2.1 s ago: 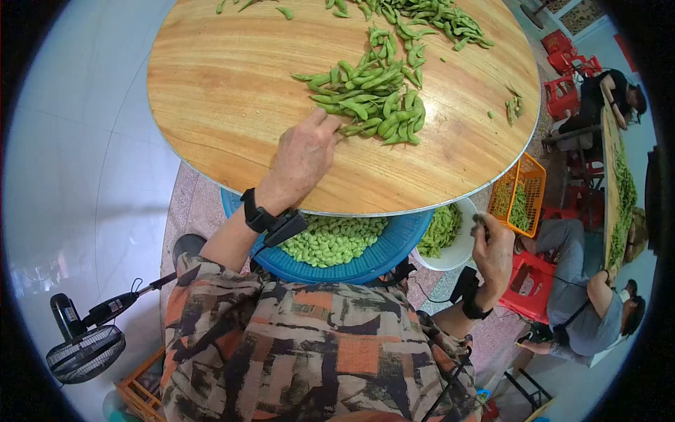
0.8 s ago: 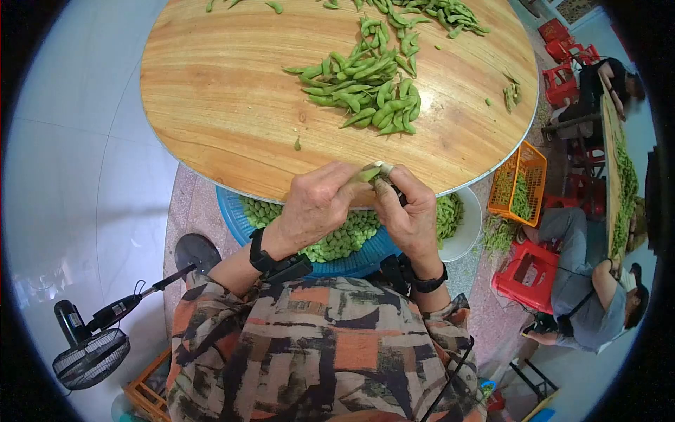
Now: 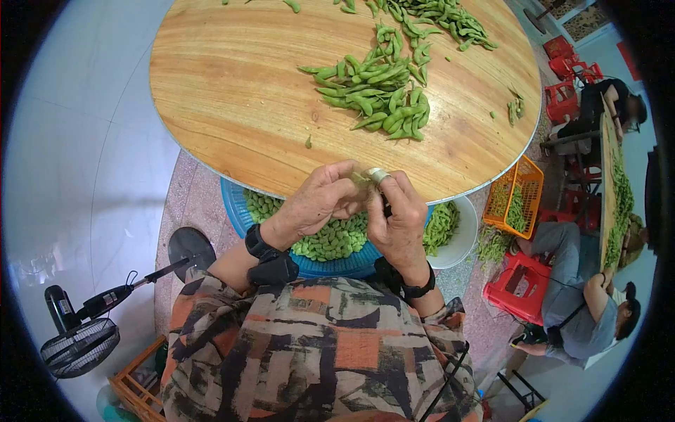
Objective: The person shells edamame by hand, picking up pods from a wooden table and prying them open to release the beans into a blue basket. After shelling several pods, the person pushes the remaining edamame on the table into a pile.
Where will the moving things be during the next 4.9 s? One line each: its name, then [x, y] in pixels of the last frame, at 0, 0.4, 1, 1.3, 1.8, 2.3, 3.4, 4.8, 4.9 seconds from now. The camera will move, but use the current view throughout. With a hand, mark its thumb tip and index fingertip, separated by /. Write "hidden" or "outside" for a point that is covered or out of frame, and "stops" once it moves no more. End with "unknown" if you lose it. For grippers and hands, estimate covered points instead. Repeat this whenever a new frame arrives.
green edamame pod: [361, 177] [455, 202] hidden hidden hidden hidden hidden hidden hidden
green edamame pod: hidden hidden [369, 126] [363, 157] [367, 187] [374, 172] hidden hidden hidden
green edamame pod: hidden hidden hidden [351, 119] [351, 119] [351, 119] [351, 119] [371, 178] [373, 176]
small dark shelling tool: [384, 203] [478, 216] [436, 185] [394, 173] [390, 180] [400, 196] [474, 240] [396, 194] [397, 193]
left hand: [358, 188]/[374, 179] [364, 217]/[369, 214] [364, 128]/[364, 118] [355, 165]/[357, 164] [357, 179]/[360, 190] [368, 177]/[373, 175] [348, 183]/[357, 171] [370, 187]/[362, 189] [367, 183]/[360, 178]
right hand: [376, 191]/[374, 174] [469, 208]/[467, 193] [428, 178]/[425, 161] [375, 166]/[364, 153] [383, 182]/[368, 174] [385, 189]/[383, 171] [462, 247]/[462, 229] [381, 190]/[374, 176] [381, 190]/[375, 176]

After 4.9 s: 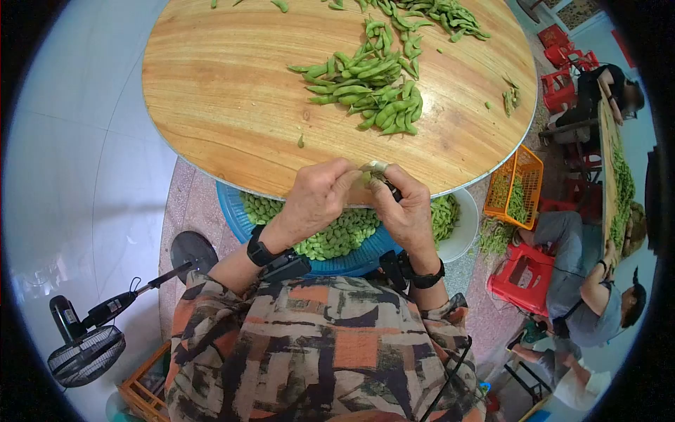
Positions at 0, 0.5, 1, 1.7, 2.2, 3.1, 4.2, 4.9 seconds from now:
green edamame pod: [366, 173] [361, 173] [350, 171] [360, 188] [421, 208] hidden hidden hidden
green edamame pod: hidden hidden hidden hidden hidden [360, 145] [369, 177] [358, 163]
small dark shelling tool: [391, 189] [394, 187] [390, 188] [395, 193] [460, 205] [386, 163] hidden [391, 195]
left hand: [361, 180]/[353, 176] [357, 179]/[360, 182] [357, 170]/[360, 171] [355, 193]/[369, 189] [348, 217]/[363, 220] [354, 155]/[348, 154] [356, 169]/[358, 163] [358, 175]/[356, 165]
right hand: [375, 187]/[368, 173] [376, 180]/[368, 170] [371, 181]/[370, 159] [378, 188]/[372, 170] [444, 204]/[439, 185] [370, 159]/[357, 155] [379, 179]/[365, 179] [377, 186]/[371, 171]

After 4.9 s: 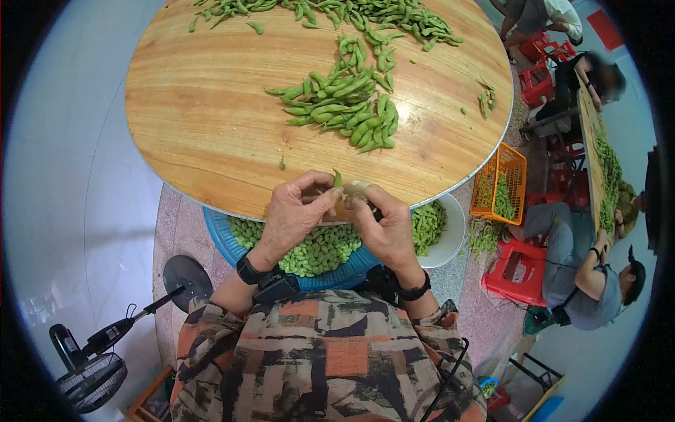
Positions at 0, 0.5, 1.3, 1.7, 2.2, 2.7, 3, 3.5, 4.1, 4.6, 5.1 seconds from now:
green edamame pod: [337, 181] [338, 182] [345, 184] [350, 202] [344, 206] [348, 207] hidden hidden hidden hidden hidden
green edamame pod: hidden hidden hidden hidden hidden hidden hidden hidden [342, 156] [340, 163] [341, 173]
small dark shelling tool: [372, 210] [370, 210] [371, 208] [373, 197] [364, 195] [376, 195] [462, 221] [429, 192] [393, 185] [363, 180] [364, 187]
left hand: [339, 193]/[336, 183] [335, 187]/[332, 186] [333, 196]/[337, 179] [341, 220]/[340, 193] [343, 222]/[345, 206] [332, 215]/[344, 207] [341, 197]/[344, 192] [343, 141]/[344, 131] [334, 173]/[332, 158] [327, 172]/[326, 178] [325, 187]/[321, 187]
right hand: [357, 203]/[351, 188] [352, 205]/[339, 200] [352, 205]/[346, 191] [348, 198]/[344, 177] [348, 192]/[335, 182] [355, 189]/[348, 177] [450, 220]/[451, 208] [415, 186]/[410, 172] [378, 178]/[370, 168] [351, 177]/[341, 179] [349, 187]/[338, 187]

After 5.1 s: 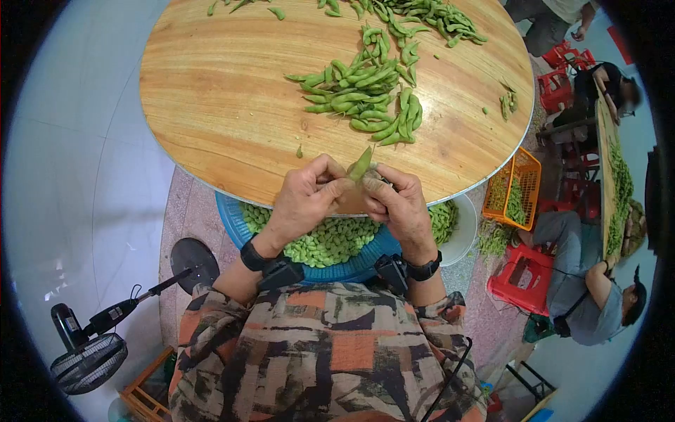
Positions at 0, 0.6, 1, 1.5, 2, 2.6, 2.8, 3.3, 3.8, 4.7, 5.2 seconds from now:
green edamame pod: hidden hidden hidden hidden hidden hidden [367, 130] [359, 152] [371, 169] [364, 164] [352, 157]
small dark shelling tool: [383, 180] [388, 197] [375, 199] [371, 196] [393, 185] [485, 214] [455, 200] [383, 169] [384, 177] [385, 195] [390, 189]
left hand: [344, 178]/[339, 178] [358, 187]/[351, 180] [347, 173]/[359, 172] [348, 169]/[363, 162] [351, 177]/[366, 175] [370, 133]/[372, 125] [355, 134]/[355, 124] [349, 170]/[344, 170] [349, 179]/[351, 179] [359, 169]/[373, 155] [353, 171]/[370, 157]
right hand: [368, 180]/[356, 178] [371, 196]/[366, 186] [366, 187]/[365, 171] [363, 179]/[364, 162] [376, 176]/[370, 170] [478, 212]/[478, 201] [444, 194]/[439, 180] [367, 165]/[357, 163] [383, 172]/[369, 173] [374, 178]/[375, 171] [357, 181]/[360, 157]

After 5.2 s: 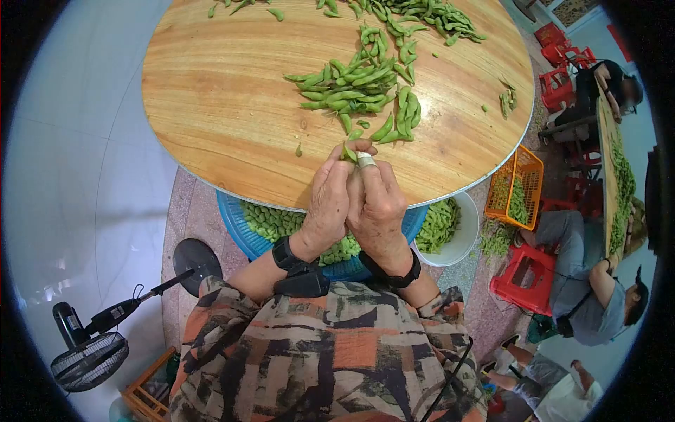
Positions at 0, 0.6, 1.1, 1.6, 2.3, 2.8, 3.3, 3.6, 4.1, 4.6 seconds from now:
green edamame pod: [350, 154] [362, 164] [359, 167] [476, 219] hidden hidden hidden hidden hidden hidden
green edamame pod: [354, 134] [354, 134] [354, 134] [351, 138] [362, 155] [365, 173] [362, 174] [345, 167] [445, 192] hidden
small dark shelling tool: [388, 186] [394, 179] [394, 182] [488, 224] [382, 170] [391, 183] [387, 194] [417, 200] [462, 210] [465, 203]
left hand: [351, 168]/[368, 154] [356, 169]/[366, 170] [349, 177]/[361, 166] [354, 157]/[347, 149] [352, 162]/[346, 164] [353, 169]/[358, 185] [354, 178]/[359, 176] [347, 172]/[366, 166] [349, 213]/[370, 205] [345, 124]/[356, 110]
right hand: [355, 178]/[358, 154] [371, 173]/[365, 175] [372, 175]/[363, 178] [483, 218]/[483, 213] [372, 167]/[358, 170] [372, 181]/[364, 181] [372, 188]/[372, 183] [353, 185]/[353, 175] [449, 201]/[446, 189] [455, 197]/[452, 179]

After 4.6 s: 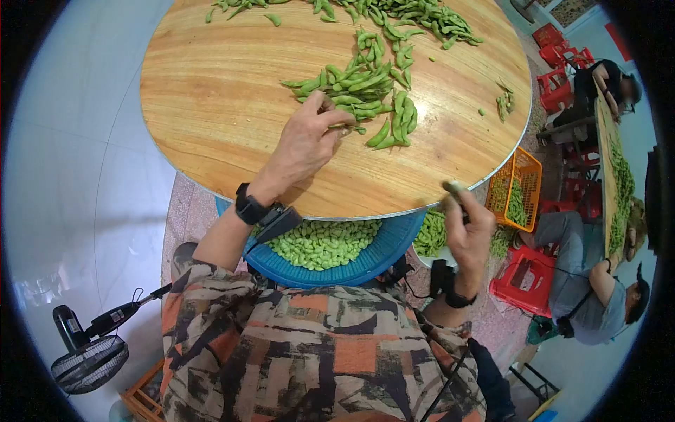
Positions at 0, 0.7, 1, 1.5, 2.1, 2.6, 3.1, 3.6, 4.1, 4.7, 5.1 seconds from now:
green edamame pod: [346, 126] [361, 166] [359, 181] [358, 180] [352, 186] [353, 182] [357, 183] [367, 187] [396, 181] [492, 204] hidden
small dark shelling tool: [461, 208] [386, 181] [379, 180] [388, 195] [382, 199] [376, 199] [393, 184] [400, 194] [428, 191] [506, 220] [495, 221]
left hand: [341, 130]/[352, 116] [345, 172]/[344, 171] [345, 179]/[346, 187] [348, 192]/[344, 182] [344, 182]/[350, 193] [344, 181]/[352, 191] [346, 174]/[361, 186] [352, 187]/[365, 197] [344, 177]/[372, 180] [316, 150]/[367, 162] [351, 200]/[362, 209]
right hand: [451, 202]/[448, 184] [366, 176]/[355, 167] [372, 179]/[357, 174] [367, 190]/[362, 182] [366, 192]/[362, 183] [364, 189]/[364, 179] [371, 182]/[367, 182] [379, 189]/[378, 181] [404, 185]/[404, 177] [499, 209]/[499, 201] [493, 216]/[496, 209]

